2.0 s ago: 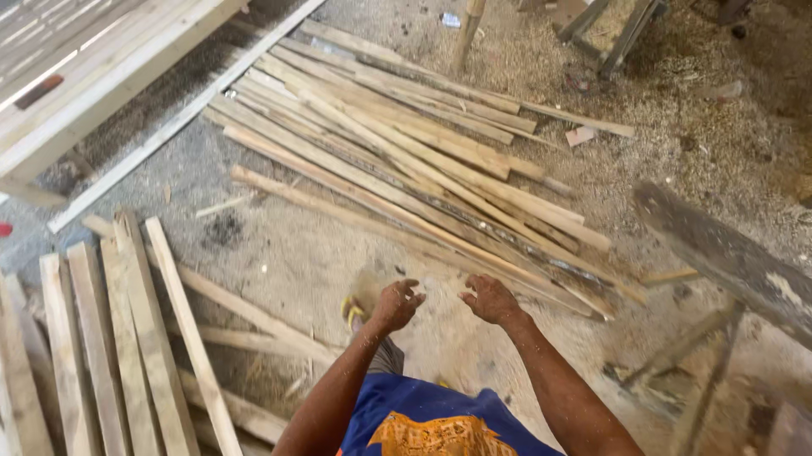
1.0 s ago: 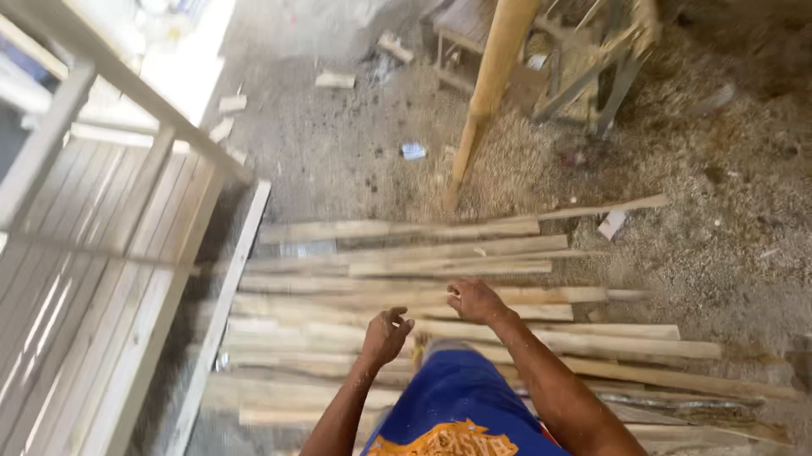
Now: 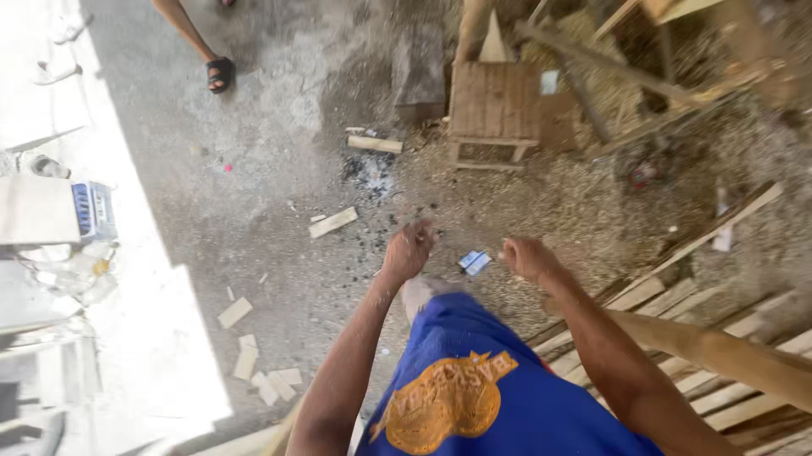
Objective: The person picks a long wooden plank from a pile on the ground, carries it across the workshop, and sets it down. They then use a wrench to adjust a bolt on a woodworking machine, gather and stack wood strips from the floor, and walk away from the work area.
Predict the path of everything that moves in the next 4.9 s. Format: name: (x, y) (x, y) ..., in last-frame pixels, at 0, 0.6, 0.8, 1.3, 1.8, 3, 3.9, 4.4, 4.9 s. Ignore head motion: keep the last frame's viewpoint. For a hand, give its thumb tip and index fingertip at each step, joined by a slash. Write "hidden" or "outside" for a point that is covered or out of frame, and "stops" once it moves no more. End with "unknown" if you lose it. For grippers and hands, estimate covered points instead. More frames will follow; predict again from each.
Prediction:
short pale wooden plank: (495, 43) (495, 43) (495, 43) (495, 43) (495, 43) (494, 48) (498, 73) (499, 58) (482, 47)
left hand: (432, 243)/(425, 224) (368, 67)/(374, 62) (366, 18)/(375, 14) outside outside (471, 13)/outside (455, 14)/(465, 18) (447, 14)/(456, 21) outside
right hand: (497, 254)/(511, 258) (408, 75)/(415, 80) (401, 49)/(407, 61) outside outside (487, 52)/(514, 39) (482, 37)/(489, 24) (504, 35)/(509, 66) (487, 6)/(495, 21)

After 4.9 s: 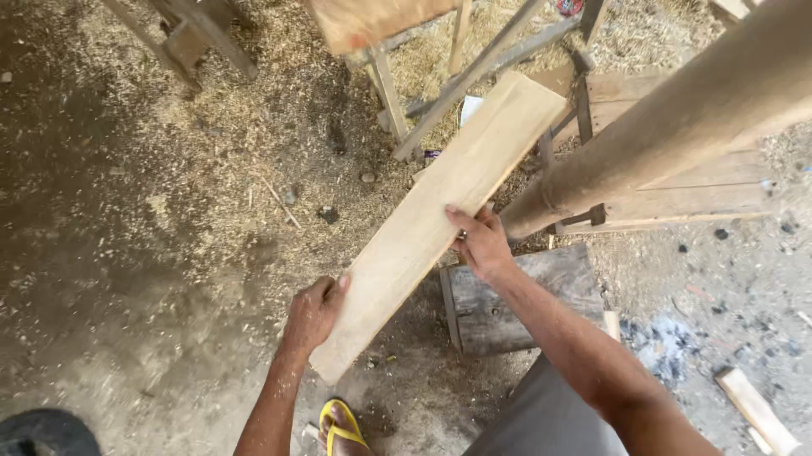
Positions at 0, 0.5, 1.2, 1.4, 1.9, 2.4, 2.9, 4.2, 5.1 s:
short pale wooden plank: (438, 224) (498, 101) outside outside outside outside hidden hidden hidden
left hand: (349, 285)/(330, 292) (362, 309)/(281, 190) outside (668, 127)/(627, 137) outside outside outside outside outside
right hand: (451, 211)/(451, 199) (548, 47)/(540, 50) outside (656, 85)/(634, 99) outside outside outside outside outside

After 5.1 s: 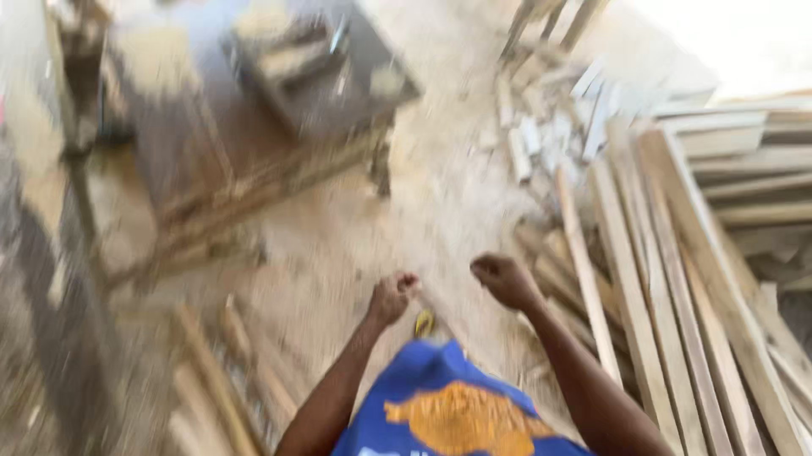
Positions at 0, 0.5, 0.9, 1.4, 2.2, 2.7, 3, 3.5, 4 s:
left hand: (419, 279)/(417, 272) (450, 125)/(447, 127) (434, 44)/(433, 48) outside outside outside outside outside outside
right hand: (473, 269)/(472, 267) (467, 113)/(465, 115) (424, 12)/(421, 16) outside outside outside outside outside outside

